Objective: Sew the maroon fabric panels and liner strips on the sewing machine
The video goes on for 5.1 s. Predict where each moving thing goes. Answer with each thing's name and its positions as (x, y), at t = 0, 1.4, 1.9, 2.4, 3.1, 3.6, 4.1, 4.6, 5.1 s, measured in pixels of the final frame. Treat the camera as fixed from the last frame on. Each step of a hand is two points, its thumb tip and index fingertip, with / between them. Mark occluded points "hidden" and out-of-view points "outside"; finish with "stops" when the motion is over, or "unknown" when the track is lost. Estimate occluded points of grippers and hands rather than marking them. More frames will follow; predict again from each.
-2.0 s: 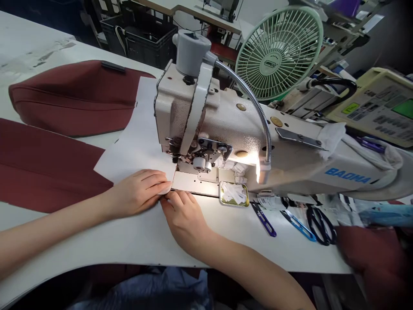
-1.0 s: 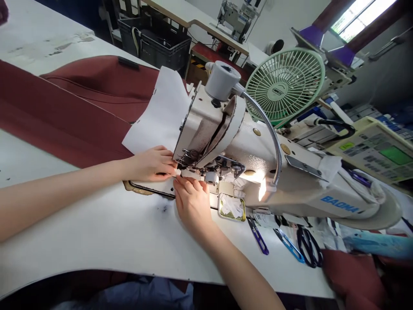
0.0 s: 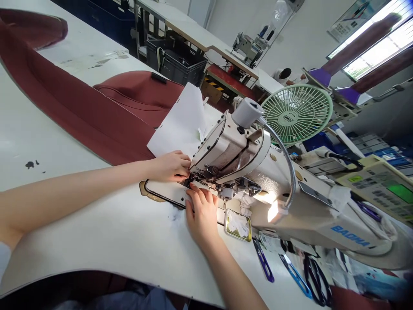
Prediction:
large maroon fabric cover panel: (97, 121) (127, 121) (114, 151) (94, 155) (94, 155) (94, 155) (78, 167) (76, 140) (97, 150)
maroon strip with white liner backing: hidden hidden hidden hidden outside (126, 244) (121, 141) (114, 130) (142, 136)
left hand: (188, 178)/(187, 180) (170, 156)/(172, 137) (147, 200)/(158, 180) (158, 256)/(174, 245) outside unknown
right hand: (189, 200)/(186, 193) outside (194, 274)/(192, 264) (189, 266)/(194, 248) outside outside (168, 217)/(156, 210) (153, 203)/(159, 180) (158, 213)/(155, 194)

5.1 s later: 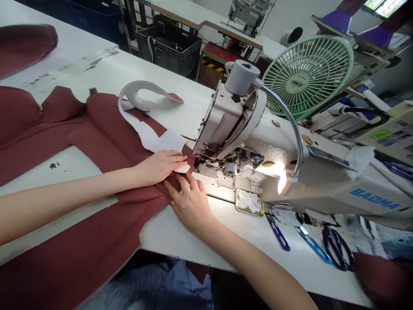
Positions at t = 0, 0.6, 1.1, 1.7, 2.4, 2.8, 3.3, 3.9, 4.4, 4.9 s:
large maroon fabric cover panel: (106, 146) (110, 142) (106, 141) (111, 145) (114, 141) (113, 138) (115, 142) (114, 139) (118, 136) (115, 138)
maroon strip with white liner backing: (143, 127) (146, 127) (146, 130) (150, 129) (150, 126) (151, 124) (165, 121) (167, 126) (170, 134) (166, 140)
left hand: (176, 167)/(188, 167) (182, 170)/(190, 169) (185, 170)/(192, 168) (189, 169)/(195, 169) (187, 167)/(193, 171) (190, 164)/(192, 169) (194, 167)/(191, 171) (194, 164)/(191, 169) (196, 166)/(192, 171) (191, 170)/(190, 174)
right hand: (170, 197)/(165, 180) (170, 198)/(165, 181) (176, 196)/(168, 184) (177, 197)/(171, 183) (178, 203)/(174, 188) (182, 198)/(178, 184) (187, 193)/(181, 178) (188, 190)/(184, 178) (189, 186)/(187, 173) (188, 188)/(185, 177)

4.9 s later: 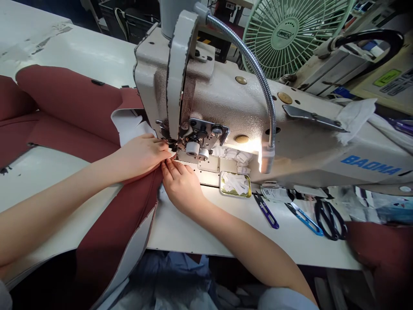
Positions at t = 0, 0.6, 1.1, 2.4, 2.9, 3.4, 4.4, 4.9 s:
large maroon fabric cover panel: (68, 129) (85, 129) (60, 129) (59, 128) (57, 129) (57, 129) (55, 131) (56, 134)
small white label: hidden (235, 188) (239, 189) (171, 156) (170, 156) (170, 156) (171, 152) (170, 153)
left hand: (166, 157)/(168, 160) (161, 150)/(167, 150) (162, 158)/(164, 160) (171, 153)/(165, 160) (167, 154)/(166, 161) (167, 154)/(164, 162) (166, 148)/(163, 151) (163, 157)/(161, 160)
right hand: (166, 176)/(162, 164) (235, 187)/(232, 183) (239, 188)/(238, 188) (171, 157)/(177, 158) (167, 158)/(175, 161) (172, 156)/(176, 159) (177, 155)/(176, 157) (175, 154)/(174, 155)

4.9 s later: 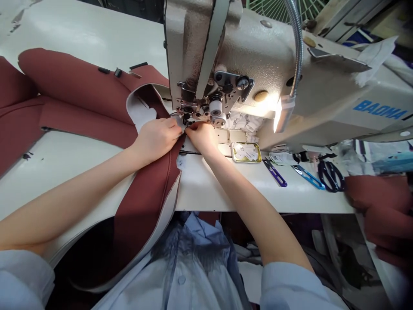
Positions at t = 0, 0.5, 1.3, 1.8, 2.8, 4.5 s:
large maroon fabric cover panel: (77, 112) (77, 109) (88, 105) (93, 100) (92, 96) (94, 87)
maroon strip with white liner backing: (141, 108) (140, 108) (143, 106) (146, 105) (152, 132) hidden
left hand: (178, 132)/(176, 136) (180, 136)/(180, 140) (184, 130)/(185, 134) (182, 133)/(181, 139) (150, 145)/(177, 125) unknown
right hand: (188, 129)/(186, 131) (190, 129)/(188, 135) (187, 145)/(184, 148) (184, 152)/(180, 153) (191, 170)/(181, 165) (188, 146)/(185, 139)

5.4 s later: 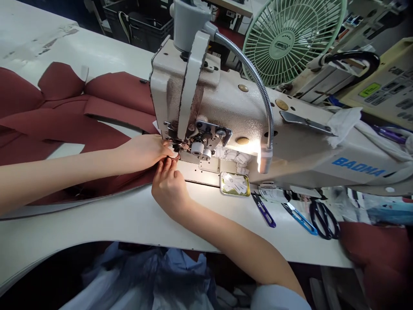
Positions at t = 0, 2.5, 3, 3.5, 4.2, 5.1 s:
large maroon fabric cover panel: (90, 103) (84, 107) (83, 103) (77, 96) (69, 90) (58, 85)
maroon strip with white liner backing: (97, 138) (105, 144) (103, 150) (106, 153) (111, 157) (135, 137)
left hand: (169, 155)/(171, 161) (152, 166)/(159, 167) (165, 168)/(173, 169) unknown
right hand: (160, 174)/(159, 162) (130, 199)/(128, 196) (138, 197)/(137, 200) (154, 194)/(148, 185) (167, 186)/(161, 179) (166, 190)/(161, 179)

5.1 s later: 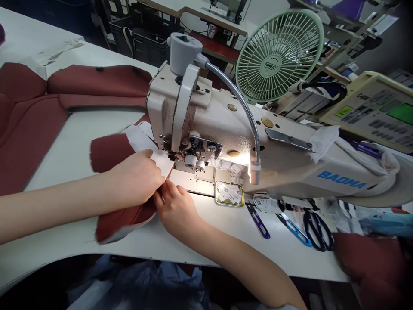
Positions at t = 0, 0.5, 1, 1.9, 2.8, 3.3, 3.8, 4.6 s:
large maroon fabric cover panel: (61, 99) (61, 98) (60, 95) (63, 93) (57, 89) (50, 87) (19, 85) (2, 106)
maroon strip with white liner backing: (132, 146) (142, 141) (146, 132) (146, 112) (151, 91) (154, 85) (163, 92) (160, 87)
left hand: (152, 181)/(154, 185) (155, 176)/(155, 182) (152, 190)/(157, 179) (163, 170)/(161, 177) (163, 166)/(165, 174) (166, 161)/(170, 167) (169, 158)/(169, 161) outside/(4, 122)
right hand: (160, 199)/(156, 188) (159, 201)/(154, 190) (160, 207)/(154, 197) (162, 193)/(158, 183) (171, 181)/(166, 176) (176, 175)/(171, 165) (176, 173)/(171, 164) (172, 174)/(165, 170)

